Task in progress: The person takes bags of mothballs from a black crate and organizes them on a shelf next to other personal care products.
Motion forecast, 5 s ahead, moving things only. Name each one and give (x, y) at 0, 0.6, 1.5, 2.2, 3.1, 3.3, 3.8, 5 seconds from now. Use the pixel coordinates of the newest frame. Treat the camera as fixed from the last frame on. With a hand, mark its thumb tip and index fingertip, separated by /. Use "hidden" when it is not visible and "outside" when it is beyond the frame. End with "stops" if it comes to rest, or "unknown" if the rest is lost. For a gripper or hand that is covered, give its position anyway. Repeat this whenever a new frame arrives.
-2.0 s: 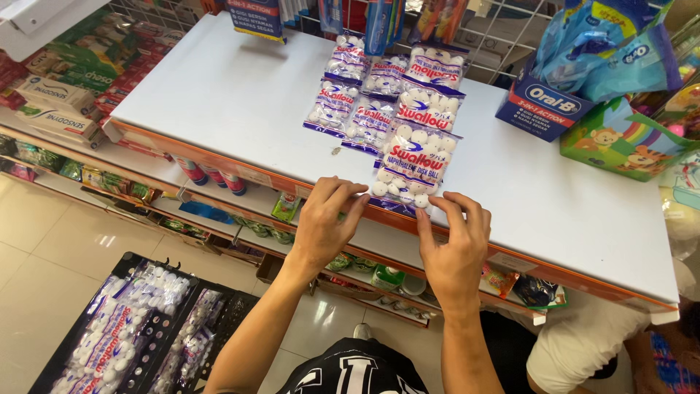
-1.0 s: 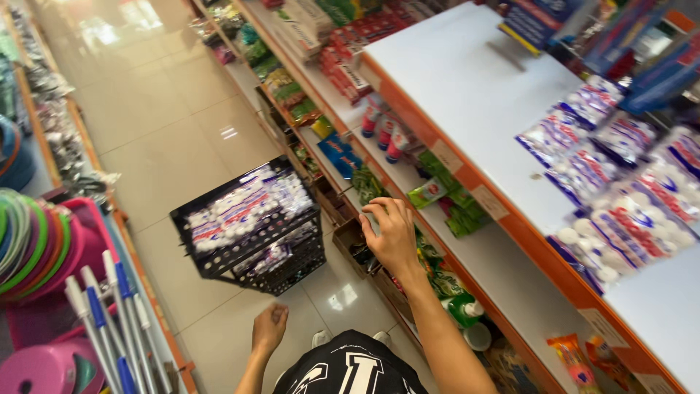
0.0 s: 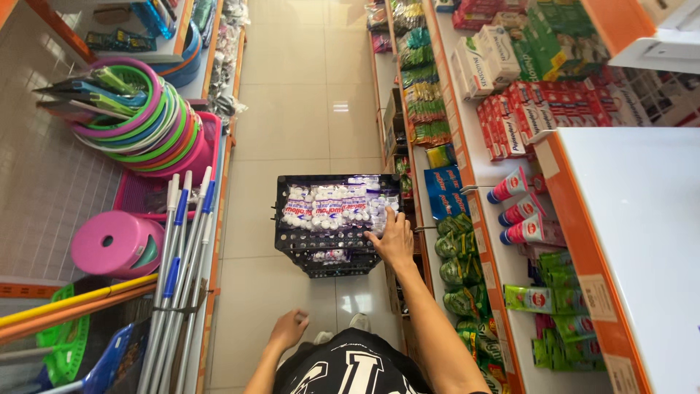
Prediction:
large Swallow mothball bag: (382, 211) (391, 206) (397, 220) (378, 253) (384, 267) (385, 268) (414, 281) (546, 368)
left hand: (306, 319)/(307, 318) (345, 255)/(350, 247) (377, 211)/(383, 199) (379, 237)/(375, 232) (386, 252)/(386, 241) (389, 250)/(387, 243) (410, 272)/(408, 261) (567, 363)/(568, 353)
right hand: (366, 234)/(387, 208) (393, 222)/(399, 218) (383, 241)/(388, 230) (389, 253)/(391, 239) (389, 246)/(391, 249) (389, 248)/(392, 248) (428, 265)/(429, 263) (551, 393)/outside

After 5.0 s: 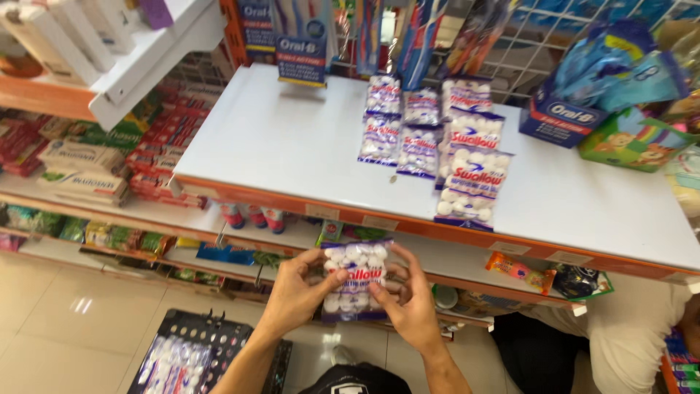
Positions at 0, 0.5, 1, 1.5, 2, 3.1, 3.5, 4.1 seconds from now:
large Swallow mothball bag: (355, 280) (402, 139) (416, 117) (419, 112) (419, 112) (414, 116) (414, 116) hidden
left hand: (348, 273)/(347, 262) (393, 120)/(380, 118) (405, 111)/(392, 102) (401, 114)/(395, 98) (394, 129)/(399, 112) (260, 290)/(263, 282) (213, 384)/(211, 375) outside
right hand: (371, 286)/(388, 247) (399, 186)/(401, 162) (422, 149)/(415, 134) (416, 147)/(415, 146) (397, 152)/(413, 137) (300, 271)/(297, 262) (240, 332)/(235, 328) outside

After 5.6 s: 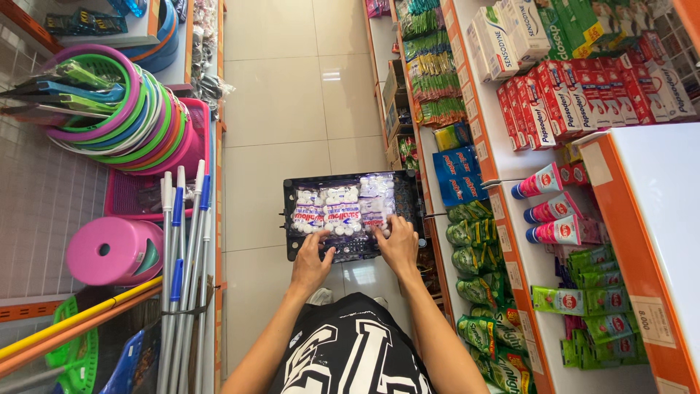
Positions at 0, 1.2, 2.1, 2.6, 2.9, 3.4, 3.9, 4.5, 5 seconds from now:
small Swallow mothball bag: (374, 214) (365, 261) (382, 265) (396, 266) (408, 270) (439, 284) (487, 315) (582, 389) outside
left hand: (334, 251)/(329, 234) (363, 249)/(360, 250) (380, 254)/(376, 253) (396, 256)/(390, 254) (410, 261)/(401, 259) (441, 274)/(432, 273) (493, 303)/(484, 299) (588, 378)/(580, 373) outside
right hand: (371, 229)/(385, 225) (365, 243)/(367, 247) (380, 253)/(383, 257) (396, 251)/(397, 262) (415, 254)/(413, 266) (451, 268)/(447, 283) (506, 304)/(499, 327) outside/(602, 388) outside

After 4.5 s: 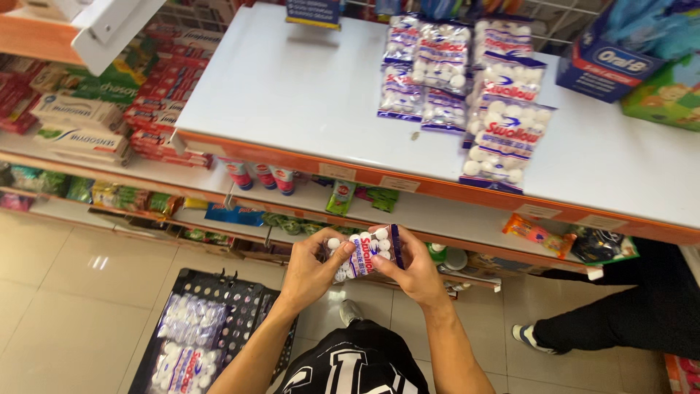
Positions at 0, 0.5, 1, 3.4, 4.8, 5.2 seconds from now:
small Swallow mothball bag: (363, 252) (409, 219) (401, 48) stops
left hand: (354, 247)/(352, 248) (390, 225)/(392, 213) (384, 54)/(381, 58) (222, 353)/(203, 353) outside outside
right hand: (368, 260)/(370, 233) (425, 225)/(446, 194) (434, 226)/(442, 198) (272, 295)/(263, 286) (216, 375)/(197, 365) (203, 378)/(199, 376)

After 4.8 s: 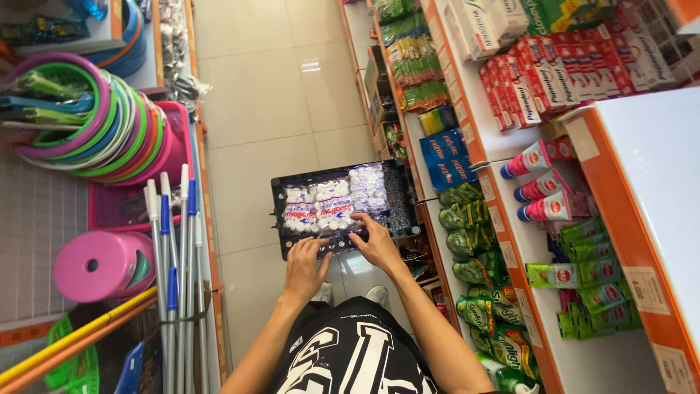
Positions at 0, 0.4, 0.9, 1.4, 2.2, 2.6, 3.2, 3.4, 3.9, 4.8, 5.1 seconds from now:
large Swallow mothball bag: (334, 209) (334, 209) (345, 270) (349, 250) (379, 271) (424, 295) (486, 311) (522, 330) outside outside outside
left hand: (330, 255)/(328, 244) (327, 255)/(326, 249) (339, 260)/(340, 241) (339, 250)/(330, 252) (381, 264)/(374, 270) (430, 290)/(430, 290) (494, 307)/(493, 300) (528, 326)/(530, 319) outside outside outside
right hand: (350, 238)/(350, 218) (346, 229)/(345, 225) (365, 242)/(358, 244) (355, 253)/(356, 249) (381, 259)/(379, 260) (431, 285)/(428, 283) (483, 317)/(491, 298) (503, 347)/(547, 330) outside outside outside

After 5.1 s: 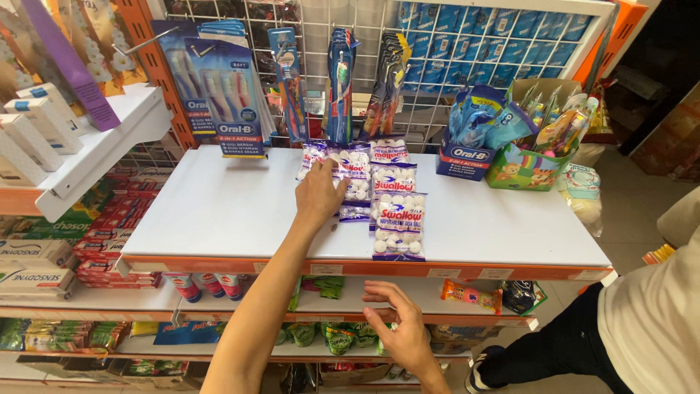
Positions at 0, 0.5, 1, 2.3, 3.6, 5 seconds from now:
left hand: (347, 177)/(335, 166) (319, 216)/(317, 207) (197, 385)/(200, 376) outside outside outside
right hand: (365, 308)/(363, 289) (343, 291)/(340, 274) (282, 335)/(276, 320) outside outside outside

